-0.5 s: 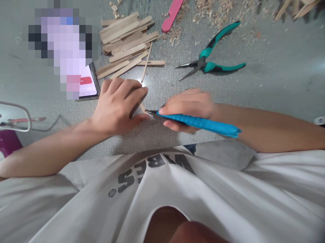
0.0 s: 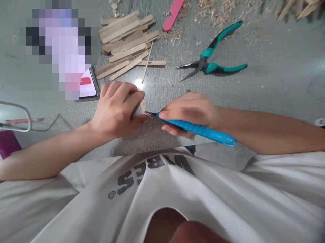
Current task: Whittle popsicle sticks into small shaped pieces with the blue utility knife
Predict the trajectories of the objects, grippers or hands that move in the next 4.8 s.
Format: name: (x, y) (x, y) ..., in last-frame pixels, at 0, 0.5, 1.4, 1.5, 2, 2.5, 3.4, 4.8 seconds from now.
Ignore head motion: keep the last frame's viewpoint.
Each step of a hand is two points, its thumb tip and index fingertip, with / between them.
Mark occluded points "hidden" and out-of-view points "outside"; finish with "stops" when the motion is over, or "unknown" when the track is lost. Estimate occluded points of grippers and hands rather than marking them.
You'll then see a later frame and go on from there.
blue utility knife: (193, 128) (202, 114) (202, 119) (203, 120) (204, 121) (216, 122) (206, 119) (208, 122)
short wooden popsicle stick piece: (143, 107) (147, 109) (147, 108) (147, 108) (148, 112) (147, 109) stops
left hand: (150, 117)/(144, 98) (149, 118)/(151, 96) (147, 117)/(151, 98) (147, 118)/(151, 99) (148, 117)/(152, 101) (145, 118)/(153, 100) (146, 118)/(152, 99) (147, 118)/(150, 99)
right hand: (163, 125)/(160, 121) (171, 117)/(163, 110) (167, 118)/(162, 115) (165, 117)/(162, 116) (162, 115)/(164, 117) (173, 121)/(168, 116) (171, 118)/(166, 116) (169, 119)/(167, 117)

